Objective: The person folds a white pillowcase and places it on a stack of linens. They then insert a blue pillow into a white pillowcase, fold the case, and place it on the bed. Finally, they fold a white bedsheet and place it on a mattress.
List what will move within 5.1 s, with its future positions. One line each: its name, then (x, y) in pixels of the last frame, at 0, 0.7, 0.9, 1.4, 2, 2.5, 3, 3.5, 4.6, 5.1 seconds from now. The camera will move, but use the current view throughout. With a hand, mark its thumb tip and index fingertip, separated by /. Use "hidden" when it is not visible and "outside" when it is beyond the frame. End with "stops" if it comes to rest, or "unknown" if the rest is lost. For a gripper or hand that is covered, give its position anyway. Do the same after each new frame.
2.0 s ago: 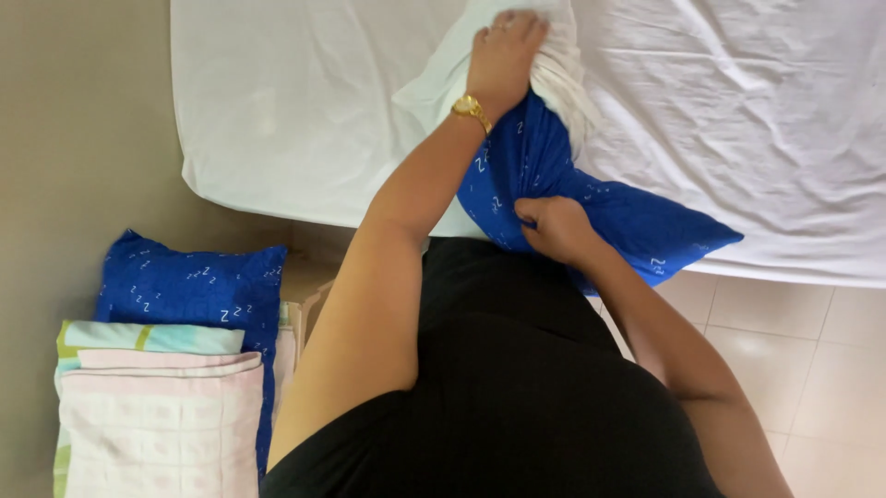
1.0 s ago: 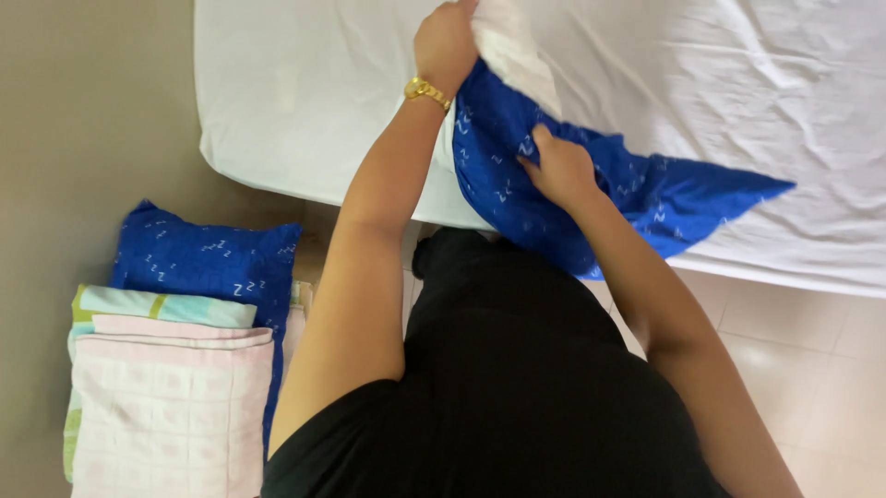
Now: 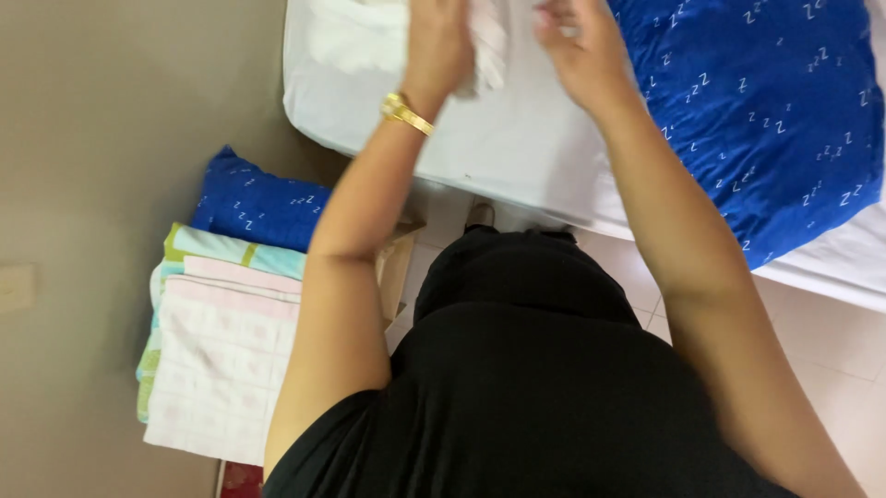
white pillowcase: hidden (489, 140) (494, 146) (548, 202) (617, 346) (652, 464) (668, 496) (665, 402) (636, 488) (636, 494)
right hand: (549, 25)/(554, 13) (549, 67)/(546, 57) (562, 73)/(558, 68) (626, 153)/(629, 155) (688, 365)/(699, 346) (697, 470)/(697, 466) (701, 494)/(712, 493) (716, 416)/(719, 408) (653, 496)/(639, 481) outside

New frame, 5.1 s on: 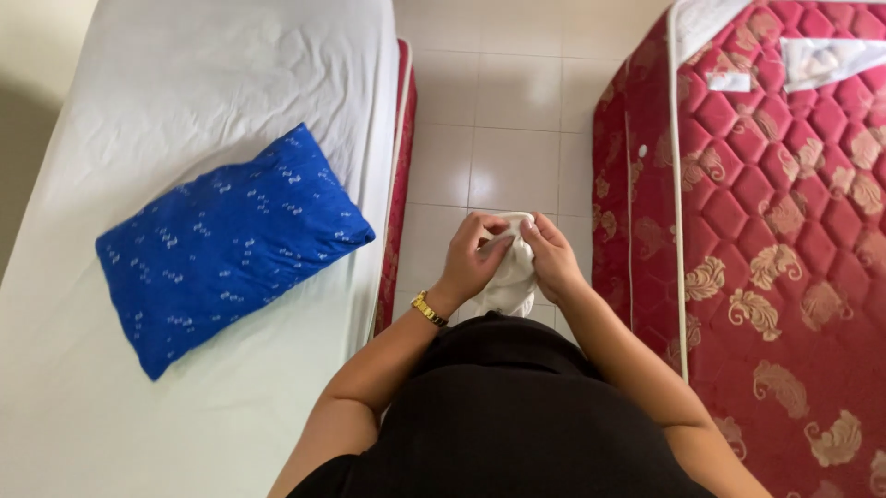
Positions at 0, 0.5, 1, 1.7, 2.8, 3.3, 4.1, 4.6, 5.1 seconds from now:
white pillowcase: (508, 266) (431, 227) (449, 244) (540, 237) (549, 244) (568, 254) (552, 228) (575, 244) (554, 238)
left hand: (507, 241)/(503, 227) (384, 263)/(383, 259) (396, 225)/(404, 233) (478, 227)/(479, 216) (546, 215)/(540, 210) (563, 218)/(562, 213) (525, 226)/(523, 225) (537, 225)/(537, 220) (559, 234)/(548, 233)
right hand: (527, 219)/(513, 223) (460, 194)/(448, 194) (509, 212)/(498, 208) (614, 201)/(599, 196) (572, 220)/(565, 215) (572, 224)/(574, 212) (582, 213)/(585, 185) (611, 208)/(611, 206) (562, 239)/(559, 222)

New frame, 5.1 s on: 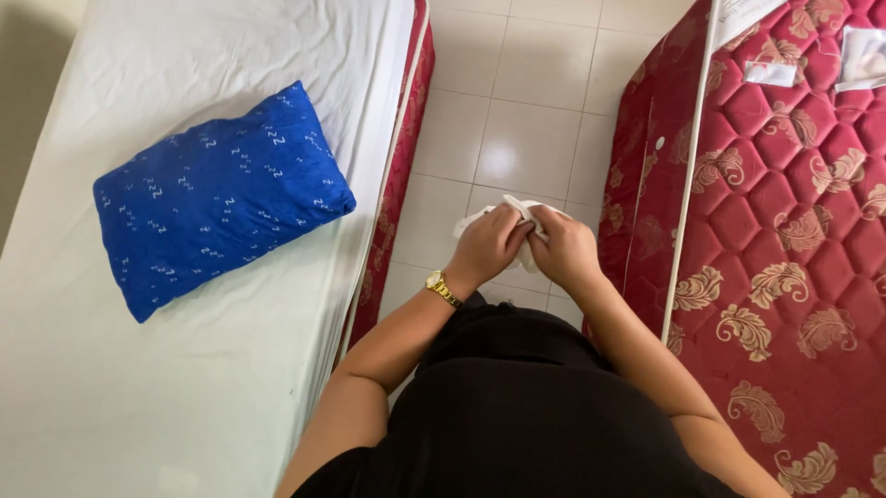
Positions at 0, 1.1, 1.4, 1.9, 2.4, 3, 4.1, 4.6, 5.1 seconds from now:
white pillowcase: (521, 228) (463, 241) (476, 251) (488, 292) (494, 279) (423, 281) (435, 289) (430, 254) (466, 287)
left hand: (526, 225)/(515, 222) (433, 240)/(436, 226) (408, 229)/(414, 222) (395, 217)/(401, 213) (425, 232)/(438, 225) (435, 259)/(440, 251) (380, 221)/(384, 216) (409, 257)/(421, 253) (475, 274)/(490, 263)
right hand: (530, 230)/(530, 211) (488, 229)/(498, 229) (521, 258)/(523, 260) (586, 317)/(579, 312) (525, 279)/(554, 262) (455, 278)/(459, 267) (540, 288)/(543, 276) (455, 289)/(446, 278) (488, 285)/(493, 278)

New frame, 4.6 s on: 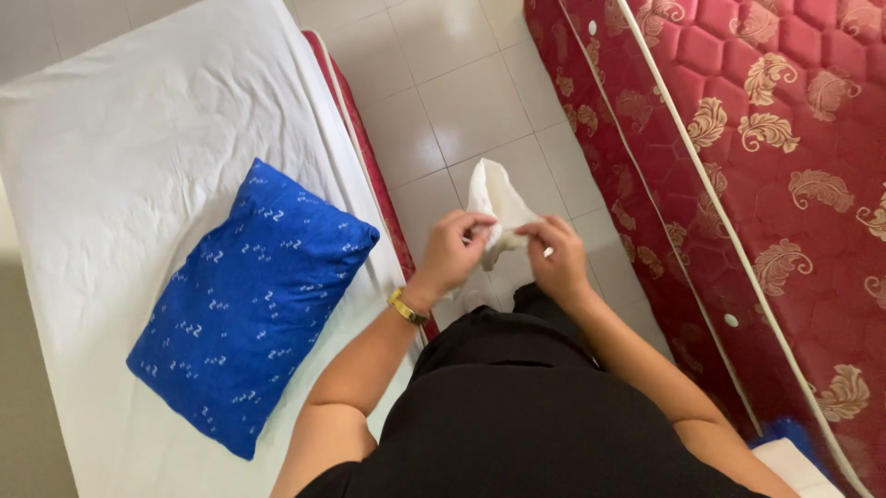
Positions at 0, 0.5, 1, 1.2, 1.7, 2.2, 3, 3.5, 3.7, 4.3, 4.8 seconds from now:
white pillowcase: (498, 214) (550, 221) (654, 153) (686, 144) (711, 162) (767, 159) (761, 181) (771, 189) (772, 190) (785, 194) (803, 206)
left hand: (485, 227)/(493, 217) (552, 203)/(558, 186) (642, 127)/(654, 115) (686, 137)/(698, 124) (719, 139)/(735, 126) (779, 143)/(794, 126) (784, 158)/(811, 151) (788, 172)/(818, 161) (788, 170)/(809, 160) (804, 174)/(827, 168) (843, 161)/(873, 152)
right hand: (536, 233)/(523, 229) (566, 208)/(566, 199) (658, 158)/(666, 151) (672, 155)/(682, 137) (715, 155)/(719, 141) (772, 162)/(779, 152) (771, 171)/(779, 176) (782, 173)/(783, 182) (778, 174)/(780, 185) (785, 191)/(804, 190) (814, 207)/(827, 201)

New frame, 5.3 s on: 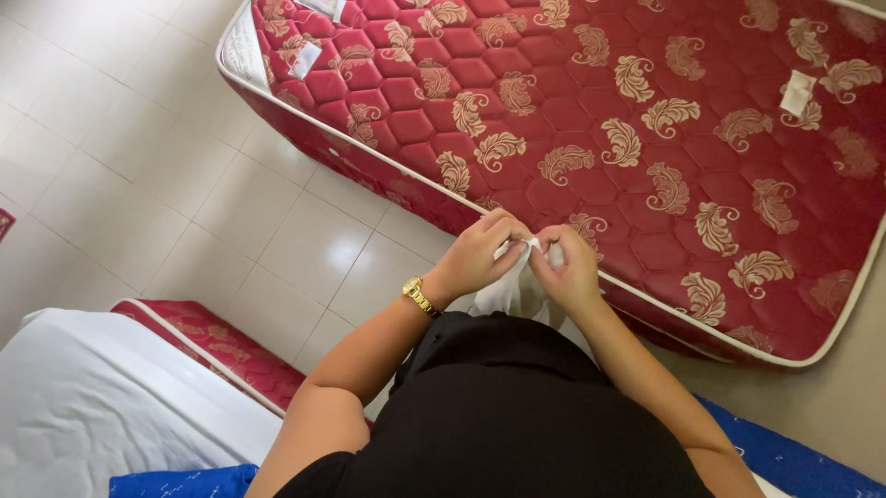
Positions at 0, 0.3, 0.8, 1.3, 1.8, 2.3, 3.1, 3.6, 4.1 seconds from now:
white pillowcase: (518, 277) (503, 271) (494, 250) (507, 242) (458, 262) (465, 272) (486, 247) (466, 270) (348, 396)
left hand: (520, 246)/(527, 238) (501, 234)/(500, 225) (440, 214)/(436, 205) (494, 264)/(496, 256) (466, 236)/(456, 225) (470, 236)/(446, 222) (452, 281)/(458, 245) (385, 291)/(384, 265) (341, 389)/(335, 373)
right hand: (531, 247)/(539, 239) (516, 256)/(523, 246) (532, 217)/(540, 210) (512, 177)/(511, 167) (475, 234)/(468, 221) (468, 238)/(472, 227) (512, 216)/(510, 211) (514, 217)/(515, 215) (345, 382)/(343, 370)

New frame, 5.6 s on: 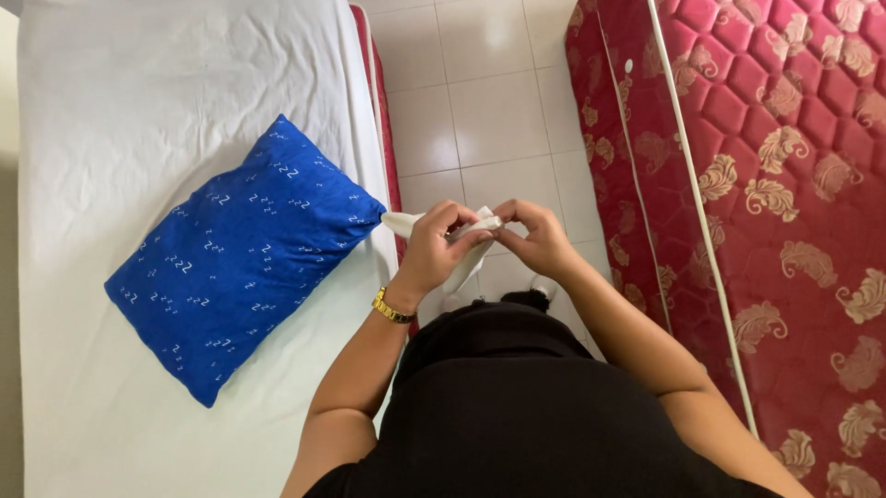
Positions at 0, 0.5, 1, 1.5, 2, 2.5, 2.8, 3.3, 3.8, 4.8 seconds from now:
white pillowcase: (468, 238) (462, 256) (474, 235) (503, 215) (479, 212) (459, 177) (470, 194) (461, 196) (478, 215) (448, 168)
left hand: (487, 235)/(474, 225) (466, 241)/(457, 233) (474, 226)/(468, 212) (484, 221)/(480, 208) (427, 192)/(418, 181) (321, 142)/(325, 142) (350, 155)/(348, 144) (363, 185)/(354, 176) (464, 184)/(461, 175) (407, 200)/(393, 200)
right hand: (490, 237)/(491, 223) (468, 257)/(462, 241) (500, 232)/(488, 215) (530, 205)/(527, 193) (561, 202)/(558, 195) (609, 179)/(605, 170) (604, 173)/(596, 167) (545, 132)/(540, 137) (475, 188)/(471, 168) (495, 104)/(488, 96)

